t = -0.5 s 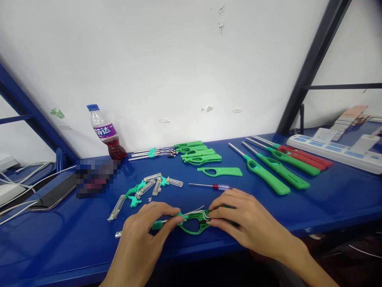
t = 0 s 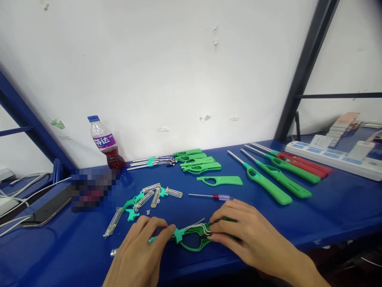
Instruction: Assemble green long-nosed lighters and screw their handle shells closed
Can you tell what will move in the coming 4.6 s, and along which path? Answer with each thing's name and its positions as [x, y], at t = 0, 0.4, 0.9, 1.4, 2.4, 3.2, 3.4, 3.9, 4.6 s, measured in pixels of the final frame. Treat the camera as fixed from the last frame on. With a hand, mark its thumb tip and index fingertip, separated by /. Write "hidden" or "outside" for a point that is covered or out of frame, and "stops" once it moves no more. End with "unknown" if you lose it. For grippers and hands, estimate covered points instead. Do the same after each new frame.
metal nozzle tube with teal collar and wires: [152, 240] [132, 247] [139, 245] [143, 242] [143, 244] [144, 241] stops
teal plastic trigger: [178, 234] [194, 236] [197, 236] stops
left hand: [155, 234]/[175, 226] [179, 233]/[190, 231] [178, 234]/[191, 231] [184, 230]/[195, 232] [184, 231]/[196, 231] [179, 231]/[195, 224] [179, 231]/[195, 225] [189, 237]/[198, 228] [192, 240]/[198, 234]

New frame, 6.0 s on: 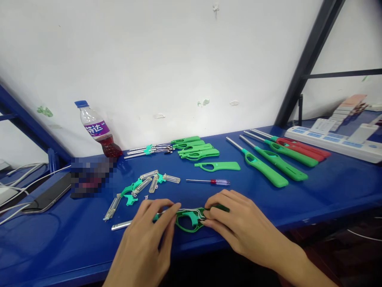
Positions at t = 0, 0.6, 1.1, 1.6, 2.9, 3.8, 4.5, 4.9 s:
metal nozzle tube with teal collar and wires: [127, 224] [167, 212] [168, 215] [168, 215] [175, 213] [111, 237] [109, 243] [107, 248]
left hand: [172, 217]/[183, 204] [161, 212]/[169, 211] [162, 215]/[173, 210] [167, 215]/[173, 210] [170, 214]/[176, 215] [170, 212]/[176, 212] stops

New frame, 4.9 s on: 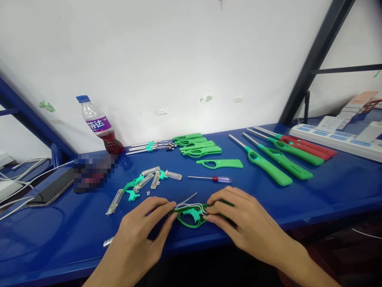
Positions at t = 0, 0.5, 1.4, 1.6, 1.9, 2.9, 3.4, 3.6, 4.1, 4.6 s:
metal nozzle tube with teal collar and wires: [109, 242] [118, 227] [124, 221] [126, 220] [126, 219] [130, 220] [135, 219] [135, 218] [138, 218] [144, 217]
left hand: [172, 211]/[180, 207] [171, 212]/[179, 208] [158, 215]/[181, 205] [162, 213]/[181, 204] [156, 217]/[182, 206] [170, 217]/[185, 200] [179, 211]/[186, 212] [179, 210]/[187, 210] [178, 216]/[192, 208] [189, 220]/[199, 213]

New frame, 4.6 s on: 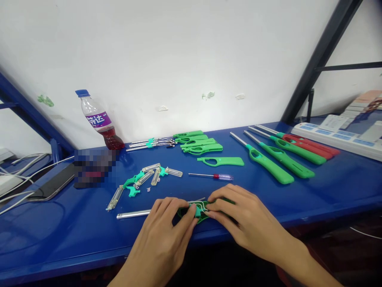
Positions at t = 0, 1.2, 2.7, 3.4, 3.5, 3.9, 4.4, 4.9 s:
metal nozzle tube with teal collar and wires: [144, 213] [146, 213] [148, 208] [154, 208] stops
clear plastic gas tank: [174, 172] [174, 172] [174, 172] [174, 172] [174, 172] [172, 172] [170, 170] [169, 159]
left hand: [190, 217]/[199, 210] [190, 219]/[201, 209] [190, 216]/[204, 207] [172, 201]/[184, 194] [159, 187]/[165, 183] [146, 186]/[146, 185] [146, 185]/[148, 189] [144, 181]/[146, 187]
right hand: [210, 211]/[210, 214] [213, 208]/[197, 202] [230, 213]/[195, 197] [221, 207]/[198, 197] [215, 201]/[197, 194] [174, 170]/[177, 170] [175, 169]/[175, 170] [182, 160]/[170, 160]

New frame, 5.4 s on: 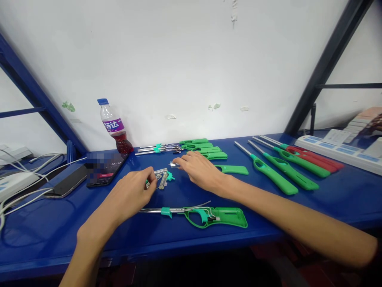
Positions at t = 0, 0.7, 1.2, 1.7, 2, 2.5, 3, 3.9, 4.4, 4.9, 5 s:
clear plastic gas tank: [175, 164] [171, 167] [171, 169] [171, 170] [170, 168] [169, 168] [169, 169] [171, 170] [178, 158] [174, 164] [174, 164]
small metal valve lever: hidden [163, 168] [164, 169] [164, 169] [163, 167] [162, 166] [162, 167] [165, 169] [171, 155] [166, 162] [167, 162]
left hand: [156, 179]/[153, 187] [161, 168]/[162, 171] [160, 168]/[164, 169] [160, 167]/[158, 168] [157, 167]/[157, 169] [151, 167]/[157, 169] [152, 165]/[148, 182] [150, 179]/[151, 190] [167, 170]/[169, 169] [189, 200]/[193, 209] [188, 200]/[192, 209]
right hand: [188, 168]/[174, 163] [176, 170]/[168, 164] [173, 173]/[167, 166] [173, 174]/[167, 167] [173, 172]/[166, 165] [172, 172]/[165, 165] [171, 174]/[165, 166] [182, 173]/[167, 169] [178, 162]/[173, 153] [174, 168]/[168, 160] [174, 168]/[168, 161]

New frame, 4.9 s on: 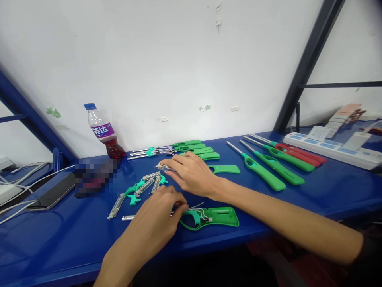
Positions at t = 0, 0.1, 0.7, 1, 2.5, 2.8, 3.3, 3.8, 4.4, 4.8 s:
metal nozzle tube with teal collar and wires: [130, 218] [130, 218] [133, 216] [135, 215] [151, 209] [152, 209] stops
clear plastic gas tank: [165, 167] [166, 167] [165, 169] [168, 163] [225, 187] [220, 193] [219, 195] [218, 196] stops
small metal valve lever: [158, 166] [158, 166] [157, 167] [160, 161] [217, 187] [212, 194] [212, 196] [212, 197] hidden hidden
left hand: [181, 203]/[186, 212] [181, 203]/[186, 212] [178, 202]/[183, 207] [180, 203]/[185, 205] [200, 192]/[205, 193] [202, 194]/[208, 196] [203, 196]/[209, 198] [203, 197]/[210, 200] [205, 197]/[210, 203] [206, 198]/[211, 205]
right hand: [165, 171]/[159, 164] [165, 172]/[159, 164] [165, 173]/[159, 166] [168, 166]/[162, 159] [232, 188]/[218, 185] [225, 192]/[211, 189] [226, 194]/[210, 190] [227, 197]/[209, 191] [229, 199]/[209, 191] [229, 200]/[209, 193]

